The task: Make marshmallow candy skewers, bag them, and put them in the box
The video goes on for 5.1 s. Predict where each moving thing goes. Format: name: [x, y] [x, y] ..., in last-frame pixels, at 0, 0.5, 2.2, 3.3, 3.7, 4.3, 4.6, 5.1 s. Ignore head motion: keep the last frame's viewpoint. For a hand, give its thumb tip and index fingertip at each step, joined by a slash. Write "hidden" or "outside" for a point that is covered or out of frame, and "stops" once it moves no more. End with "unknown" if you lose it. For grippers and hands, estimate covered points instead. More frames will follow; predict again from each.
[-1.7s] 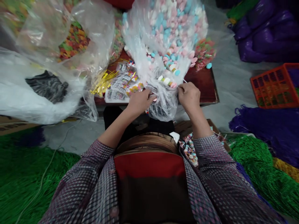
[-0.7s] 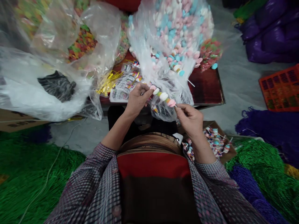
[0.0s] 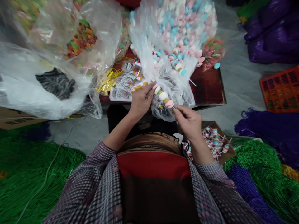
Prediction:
marshmallow candy skewer: [164, 97] [161, 95] [172, 76] [156, 91] [155, 88] [181, 93] [170, 100] [170, 105]
clear printed candy wrapper: hidden hidden [151, 94] [148, 98] [150, 97] [143, 92] [144, 90] [144, 93]
pink marshmallow: [155, 87] [155, 84] [171, 58] [146, 82] [145, 77] [172, 80] [159, 90] [160, 98]
left hand: [155, 88]/[159, 83] [153, 88]/[159, 82] [141, 83]/[138, 92] [144, 87]/[140, 94] [148, 91]/[142, 98] [134, 78]/[136, 96] [135, 78]/[136, 95] [135, 79]/[135, 91]
right hand: [174, 109]/[170, 107] [166, 108]/[162, 106] [168, 92]/[163, 97] [155, 103]/[156, 106] [154, 101]/[154, 100] [183, 108]/[177, 110] [180, 113]/[174, 116] [182, 115]/[179, 120]

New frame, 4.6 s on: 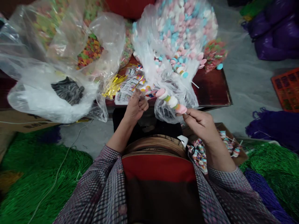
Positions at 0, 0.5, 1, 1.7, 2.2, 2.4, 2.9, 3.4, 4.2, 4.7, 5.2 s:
marshmallow candy skewer: [172, 102] [173, 107] [173, 106] [170, 102] [161, 99] [158, 98] [156, 97] [157, 98] [154, 100] stops
clear printed candy wrapper: [147, 94] [147, 97] [151, 99] [151, 96] [145, 88] [140, 84] [140, 83] [142, 88] [140, 87] [136, 87] [134, 85]
pink marshmallow: [161, 93] [162, 100] [161, 102] [158, 98] [151, 93] [147, 90] [147, 90] [147, 91] [146, 91] [145, 95] [146, 94]
left hand: [138, 83]/[139, 98] [138, 84]/[138, 95] [142, 87]/[140, 97] [135, 83]/[147, 86] [150, 83]/[154, 83] [153, 83]/[154, 87] [146, 81]/[150, 79] [158, 90]/[163, 94] [152, 86]/[157, 92] [136, 78]/[146, 82] [146, 83]/[149, 86]
right hand: [182, 115]/[177, 119] [185, 117]/[182, 122] [187, 112]/[185, 112] [183, 109]/[181, 108] [173, 109]/[171, 109] [171, 110]/[168, 108] [167, 109]/[165, 105] [167, 109]/[163, 107] [163, 110]/[159, 109] [166, 109]/[164, 110] [162, 111]/[163, 112]

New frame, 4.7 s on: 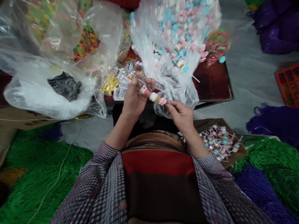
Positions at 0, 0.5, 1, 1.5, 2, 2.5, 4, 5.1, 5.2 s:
marshmallow candy skewer: [153, 96] [153, 96] [154, 97] [155, 95] [158, 95] [158, 95] [159, 100] [152, 96] [152, 95]
clear printed candy wrapper: [135, 81] [133, 79] [140, 81] [139, 83] [140, 86] [138, 85] [145, 89] [134, 79] [133, 80]
left hand: [134, 72]/[145, 76] [144, 76]/[147, 80] [150, 79]/[154, 87] [133, 73]/[140, 75] [136, 78]/[137, 80] [135, 76]/[134, 83] [150, 84]/[148, 87] [150, 84]/[148, 90] [151, 85]/[150, 89]
right hand: [166, 104]/[164, 105] [162, 106]/[162, 107] [164, 106]/[161, 113] [164, 105]/[161, 106] [169, 101]/[168, 102] [167, 103]/[166, 106] [155, 103]/[154, 94] [163, 107]/[159, 108] [163, 106]/[159, 106]

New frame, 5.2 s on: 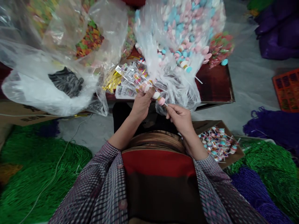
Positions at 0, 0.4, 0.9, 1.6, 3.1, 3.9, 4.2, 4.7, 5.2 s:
marshmallow candy skewer: [155, 95] [155, 95] [156, 95] [158, 97] [182, 82] [173, 76] [179, 76] [181, 92] [175, 99]
clear printed candy wrapper: [137, 78] [137, 79] [141, 79] [140, 84] [141, 85] [157, 94] [159, 94] [149, 86] [151, 90]
pink marshmallow: hidden hidden hidden [149, 91] [180, 69] [172, 62] [181, 59] [175, 80] [165, 94]
left hand: [154, 84]/[153, 88] [141, 75]/[149, 79] [148, 77]/[154, 86] [138, 78]/[140, 81] [140, 79]/[136, 85] [153, 85]/[147, 87] [150, 84]/[150, 91] [136, 76]/[141, 84] [143, 77]/[143, 85]
right hand: [166, 106]/[161, 105] [165, 107]/[161, 105] [165, 106]/[160, 104] [171, 106]/[168, 107] [177, 97]/[180, 100] [167, 92]/[166, 97] [170, 90]/[172, 102] [184, 107]/[179, 112] [188, 110]/[184, 107]

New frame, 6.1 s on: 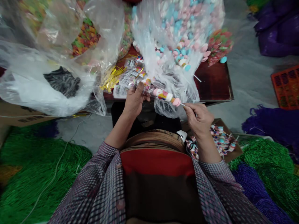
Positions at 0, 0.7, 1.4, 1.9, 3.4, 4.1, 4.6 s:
marshmallow candy skewer: [168, 97] [165, 96] [156, 92] [154, 95] [151, 94] [153, 91] [152, 89]
clear printed candy wrapper: [149, 89] [147, 87] [142, 79] [143, 87] [141, 86] [145, 81] [143, 79]
pink marshmallow: [158, 93] [156, 91] [148, 85] [145, 90] [142, 88] hidden hidden
left hand: [144, 78]/[143, 85] [142, 78]/[142, 79] [156, 83]/[158, 88] [137, 74]/[144, 76] [126, 69]/[138, 65] [154, 81]/[155, 77] [159, 86]/[158, 85]
right hand: [183, 106]/[180, 106] [177, 106]/[177, 107] [166, 104]/[164, 105] [166, 105]/[163, 105] [163, 105]/[162, 105] [165, 101]/[160, 108] [161, 103]/[159, 108]

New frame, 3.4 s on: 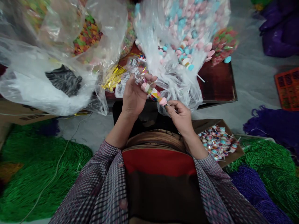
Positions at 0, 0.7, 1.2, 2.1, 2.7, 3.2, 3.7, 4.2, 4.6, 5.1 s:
marshmallow candy skewer: [154, 94] [156, 91] [155, 88] [154, 78] [154, 75] [150, 78] [149, 78] [152, 77] [180, 91] [181, 88]
clear printed candy wrapper: [144, 85] [148, 81] [146, 78] [151, 74] [151, 71] [148, 75] [147, 75] [151, 74] [182, 87] [185, 85]
left hand: [129, 67]/[141, 64] [157, 81]/[158, 76] [163, 86]/[162, 84] [163, 92]/[163, 90] [162, 91]/[161, 93] [162, 95]/[162, 94] [166, 85]/[166, 80] [165, 87]/[166, 94] [182, 111]/[169, 118] [173, 102]/[170, 98]
right hand: [166, 105]/[165, 105] [168, 102]/[162, 108] [164, 103]/[161, 108] [167, 100]/[164, 105] [168, 100]/[165, 105] [166, 100]/[164, 106] [163, 102]/[161, 108] [161, 104]/[160, 110] [182, 95]/[170, 93] [173, 88]/[169, 91]

